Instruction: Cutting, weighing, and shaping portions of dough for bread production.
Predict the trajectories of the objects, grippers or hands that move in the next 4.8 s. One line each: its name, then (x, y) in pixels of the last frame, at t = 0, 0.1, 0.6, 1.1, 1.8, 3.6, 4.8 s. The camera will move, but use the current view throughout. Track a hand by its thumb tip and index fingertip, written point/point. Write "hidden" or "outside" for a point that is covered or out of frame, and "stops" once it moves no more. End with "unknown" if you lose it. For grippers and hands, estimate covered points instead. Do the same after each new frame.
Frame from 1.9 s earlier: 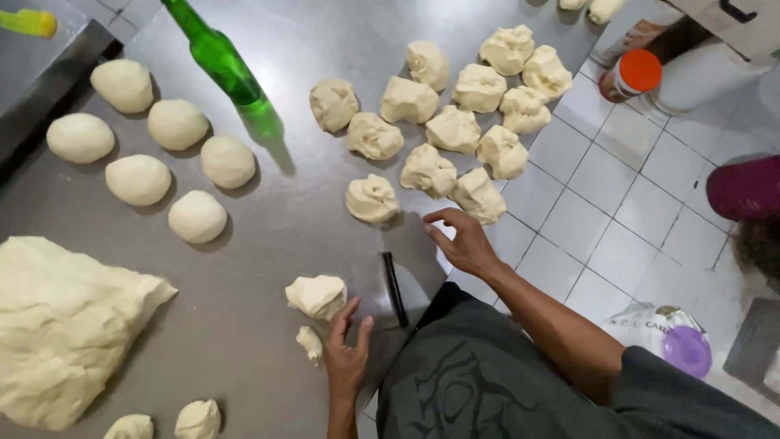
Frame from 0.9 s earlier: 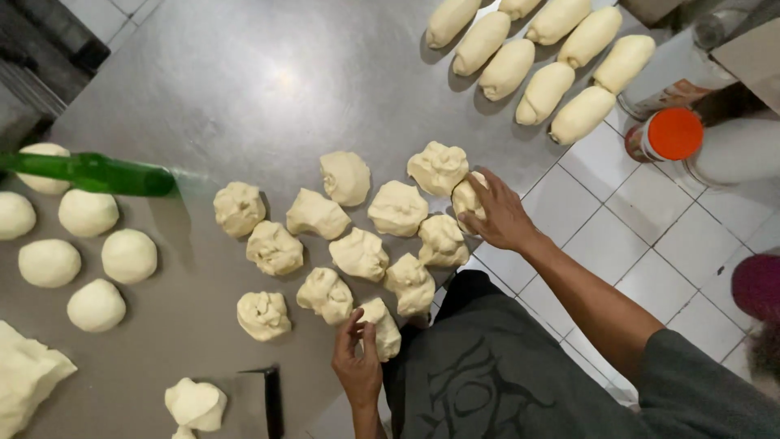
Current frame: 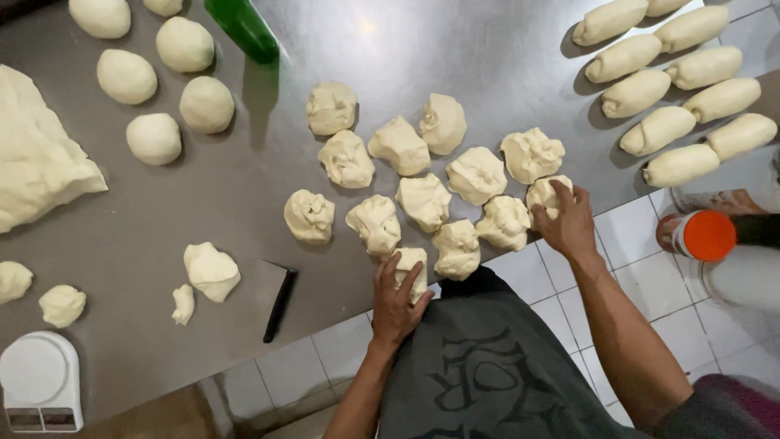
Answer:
rough dough portion: (533, 155) (533, 155) (453, 53) (406, 88) stops
rough dough portion: (548, 196) (547, 204) (532, 151) (532, 151) (499, 56) (461, 59) (461, 59)
rough dough portion: (310, 216) (310, 216) (310, 216) (310, 216) (310, 216) (465, 212) (690, 203)
left hand: (431, 294)/(421, 263) (431, 297)/(420, 265) (431, 299)/(418, 270) (431, 291)/(415, 262) (425, 298)/(414, 265) (467, 210)/(450, 208) (648, 207)/(626, 193)
right hand: (535, 209)/(554, 182) (550, 208)/(558, 187) (468, 68)/(463, 30) (509, 153)/(516, 113) (496, 94)/(498, 59) (689, 183)/(725, 152) (642, 119)/(661, 79)

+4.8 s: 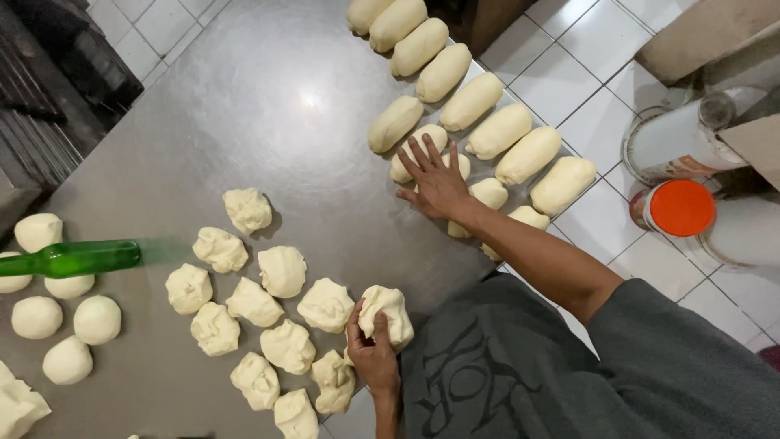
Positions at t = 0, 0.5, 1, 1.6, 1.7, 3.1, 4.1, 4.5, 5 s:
metal dough scraper with black handle: outside outside outside outside outside (224, 388) (190, 411) (175, 423) (169, 418)
rough dough portion: (385, 317) (361, 317) (315, 343) (347, 312) (345, 316) outside hidden hidden hidden
left hand: (378, 313)/(365, 300) (377, 307)/(361, 293) (370, 326)/(337, 304) (361, 345)/(332, 323) (357, 347)/(329, 327) outside (86, 423)/(64, 423) outside outside
right hand: (399, 194)/(400, 149) (395, 190)/(397, 147) (353, 311)/(341, 293) (380, 301)/(362, 280) (378, 311)/(359, 287) (207, 435)/(192, 437) (166, 437)/(171, 421) outside/(152, 434) outside/(143, 430)

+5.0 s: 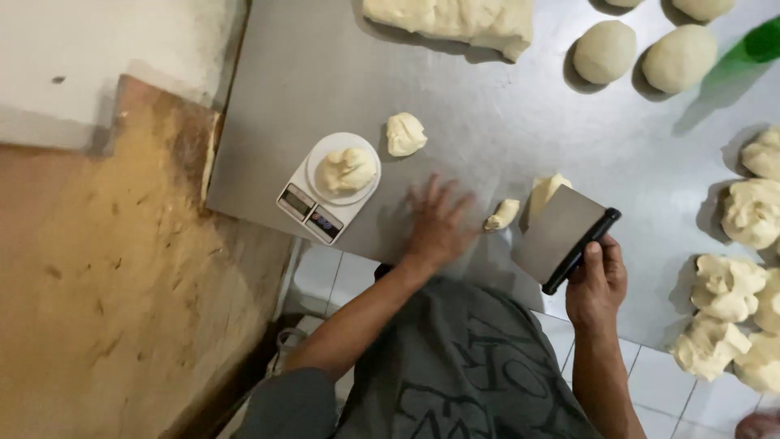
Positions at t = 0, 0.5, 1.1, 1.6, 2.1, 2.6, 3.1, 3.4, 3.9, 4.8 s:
metal dough scraper with black handle: (565, 239) (553, 241) (547, 240) (556, 236) (479, 194) (472, 204) (493, 210) (491, 222) (456, 202) (376, 166)
small dough lump: (406, 134) (406, 134) (419, 120) (491, 204) (468, 212) (471, 208) (475, 204) (479, 206) (487, 208) (501, 212)
thin dough scrap: (502, 215) (472, 193) hidden hidden hidden hidden hidden hidden hidden hidden
left hand: (478, 226)/(470, 192) (465, 207)/(468, 191) (430, 141)/(433, 107) (487, 218)/(488, 185) (460, 221)/(466, 202) (342, 171)/(340, 152) (455, 210)/(470, 185) (465, 206)/(470, 191) (369, 169)/(347, 156) (349, 142)/(348, 138)
right hand: (591, 246)/(589, 235) (593, 244)/(585, 231) (584, 242)/(573, 229) (604, 228)/(572, 211) (478, 209)/(496, 191) (477, 206)/(497, 190) (498, 206)/(506, 193) (496, 216)/(508, 204) (459, 199)/(479, 181) (378, 167)/(403, 151)

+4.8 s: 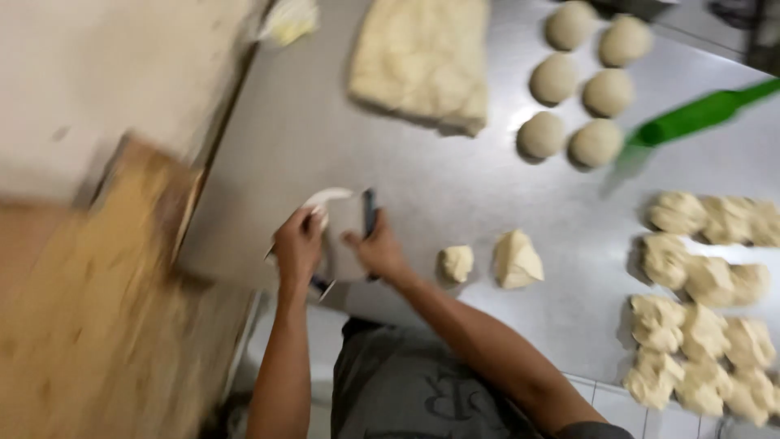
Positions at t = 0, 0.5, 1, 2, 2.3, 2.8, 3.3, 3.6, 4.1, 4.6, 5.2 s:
metal dough scraper with black handle: (351, 234) (350, 237) (368, 225) (461, 253) (398, 250) (342, 246) (352, 222) (491, 225) (500, 271) (465, 286) (529, 311)
lumpy dough piece: (322, 224) (322, 224) (322, 224) (322, 224) (322, 224) (322, 224) (322, 224) (322, 224) (322, 224) (358, 240) (334, 186)
small dough lump: (457, 262) (457, 262) (457, 262) (457, 262) (457, 262) (457, 262) (457, 262) (440, 270) (440, 282) stops
left hand: (318, 213)/(316, 208) (329, 233)/(329, 226) (370, 275)/(377, 269) (409, 267)/(411, 255) (297, 211)/(289, 198) (312, 217)/(308, 216) (369, 267)/(369, 261) (431, 290)/(431, 274) (419, 295)/(426, 264) (372, 259)/(352, 221) (351, 168)/(356, 172)
right hand: (345, 234)/(367, 218) (346, 241)/(366, 232) (371, 225)/(376, 218) (452, 251)/(466, 235) (388, 250)/(402, 232) (334, 246)/(356, 231) (356, 237)/(364, 224) (480, 225)/(493, 214) (498, 266)/(512, 258) (462, 278)/(487, 267) (537, 307)/(543, 308)

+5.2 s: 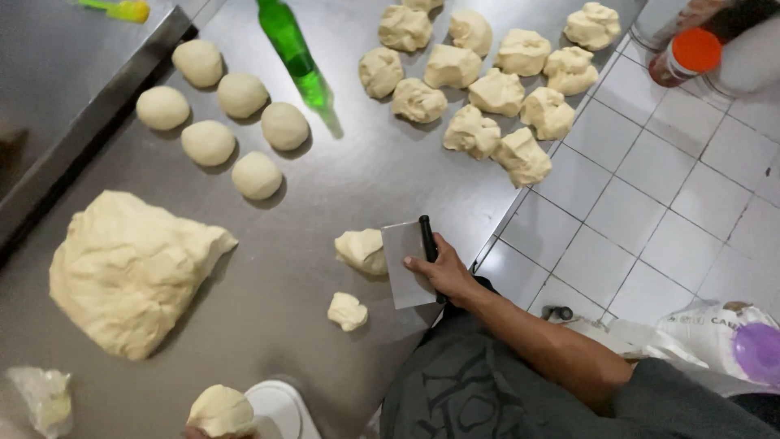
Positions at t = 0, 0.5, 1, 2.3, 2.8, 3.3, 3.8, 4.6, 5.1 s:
metal dough scraper with black handle: (409, 261) (576, 170) (710, 189) (443, 237) (426, 245) (421, 246) (397, 279) (365, 333) (367, 323)
lumpy dough piece: (222, 412) (550, 48) outside (517, 48) (517, 48) hidden hidden hidden hidden
wedge-shaped dough piece: (362, 250) (362, 250) (362, 250) (397, 259) (395, 265) (319, 411) outside outside outside
left hand: (214, 381)/(227, 366) (463, 108)/(455, 91) (592, 34)/(574, 11) (418, 284)/(381, 234) (414, 279)/(385, 252) (341, 401)/(299, 414) (361, 378)/(330, 379) (287, 432)/outside (338, 372)/(305, 376)
right hand: (405, 259)/(415, 241) (575, 164)/(579, 163) (708, 180)/(718, 184) (435, 240)/(434, 220) (423, 248)/(423, 223) (413, 250)/(413, 232) (388, 282)/(388, 266) (360, 340)/(358, 320) (363, 330)/(358, 307)

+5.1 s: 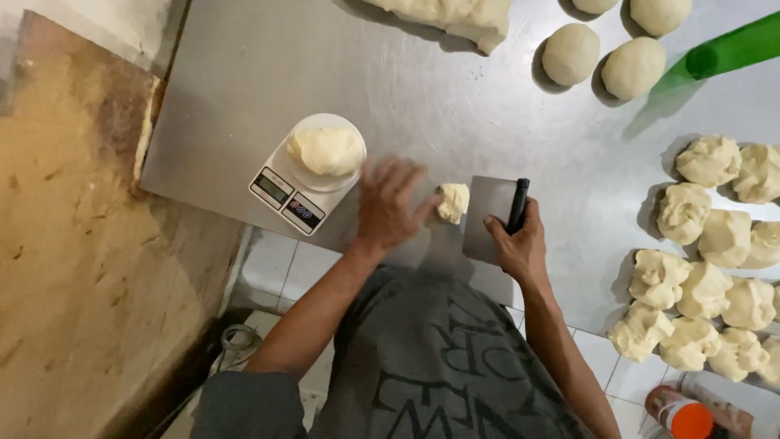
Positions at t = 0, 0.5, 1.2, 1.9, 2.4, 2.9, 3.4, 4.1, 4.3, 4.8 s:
metal dough scraper with black handle: (496, 218) (464, 215) (468, 208) (463, 215) (439, 200) (444, 215) (492, 223) (485, 221) (484, 219) (534, 228)
small dough lump: (452, 202) (448, 218) (437, 203) hidden hidden hidden (448, 196) (442, 209) stops
left hand: (433, 203)/(420, 170) (444, 225)/(443, 215) (420, 215)/(429, 189) (433, 209)/(434, 199) (417, 206)/(418, 198) (375, 174)/(369, 141) (440, 210)/(436, 193) (408, 195)/(403, 173) (372, 181)/(350, 132) (315, 125)/(312, 133)
right hand: (489, 217)/(509, 204) (461, 223)/(480, 199) (462, 205)/(469, 191) (452, 215)/(473, 204) (431, 210)/(452, 189) (437, 210)/(449, 194) (488, 220)/(503, 212) (483, 226)/(514, 209) (483, 229)/(518, 204) (481, 239)/(496, 214)

